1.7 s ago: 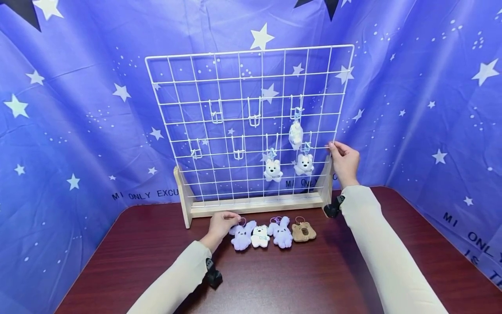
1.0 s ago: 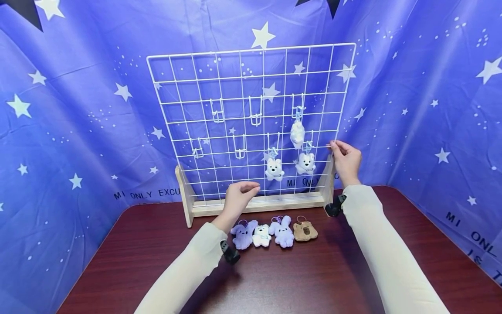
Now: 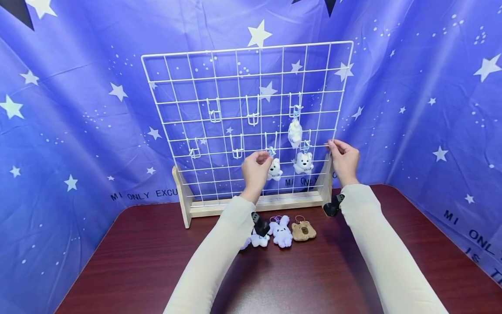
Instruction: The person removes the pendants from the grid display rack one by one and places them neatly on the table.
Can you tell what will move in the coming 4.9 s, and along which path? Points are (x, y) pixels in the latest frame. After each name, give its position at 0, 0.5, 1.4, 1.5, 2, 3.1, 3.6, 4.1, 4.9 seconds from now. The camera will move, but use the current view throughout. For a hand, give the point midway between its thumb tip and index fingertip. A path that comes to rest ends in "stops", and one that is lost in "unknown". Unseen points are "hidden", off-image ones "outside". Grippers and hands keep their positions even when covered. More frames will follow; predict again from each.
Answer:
white plush dog pendant: (275, 170) (277, 170) (280, 167) (279, 168) (275, 167) (275, 178) (258, 207) (230, 228) (221, 241)
left hand: (275, 155) (276, 153) (277, 151) (276, 152) (275, 154) (274, 163) (258, 191) (230, 212) (224, 225)

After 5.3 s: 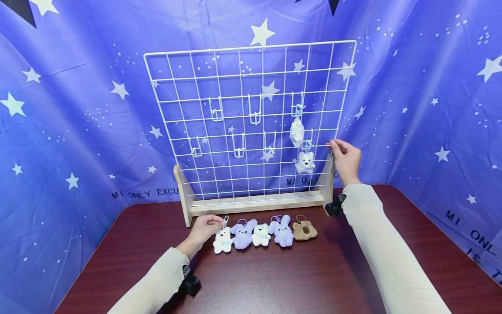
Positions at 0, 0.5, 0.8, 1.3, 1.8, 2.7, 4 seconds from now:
left hand: (227, 225) (226, 220) (237, 204) (266, 171) (289, 140) (299, 112) (303, 107)

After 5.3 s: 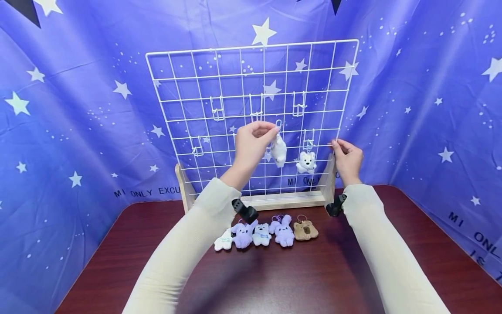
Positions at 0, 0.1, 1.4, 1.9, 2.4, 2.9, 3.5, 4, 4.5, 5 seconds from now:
white plush dog pendant: (279, 151) (275, 153) (207, 222) (198, 242) (205, 237) (207, 232) stops
left hand: (281, 128) (277, 130) (204, 209) (195, 230) (201, 225) (205, 222) (210, 220) (213, 213) (252, 190) (287, 171)

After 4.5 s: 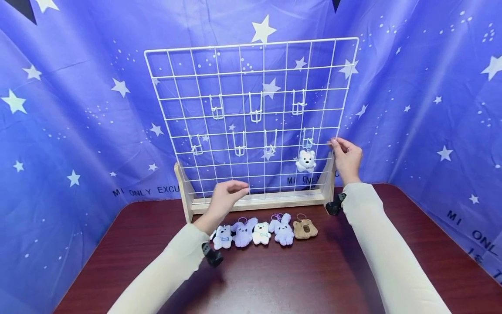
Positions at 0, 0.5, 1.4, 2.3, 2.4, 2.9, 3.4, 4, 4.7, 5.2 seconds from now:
white plush dog pendant: (306, 160) (306, 160) (310, 162) (312, 162) (313, 162) (312, 164) (312, 168) (306, 173) (241, 202) (208, 222)
left hand: (252, 189) (287, 170) (311, 148) (314, 144) (315, 144) (315, 146) (316, 148) (309, 154) (240, 189) (206, 208)

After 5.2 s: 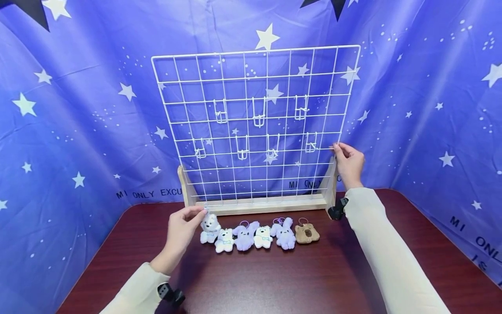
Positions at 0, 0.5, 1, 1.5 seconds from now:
white plush dog pendant: (210, 225) (190, 239) stops
left hand: (208, 211) (187, 229) (183, 229) (192, 224)

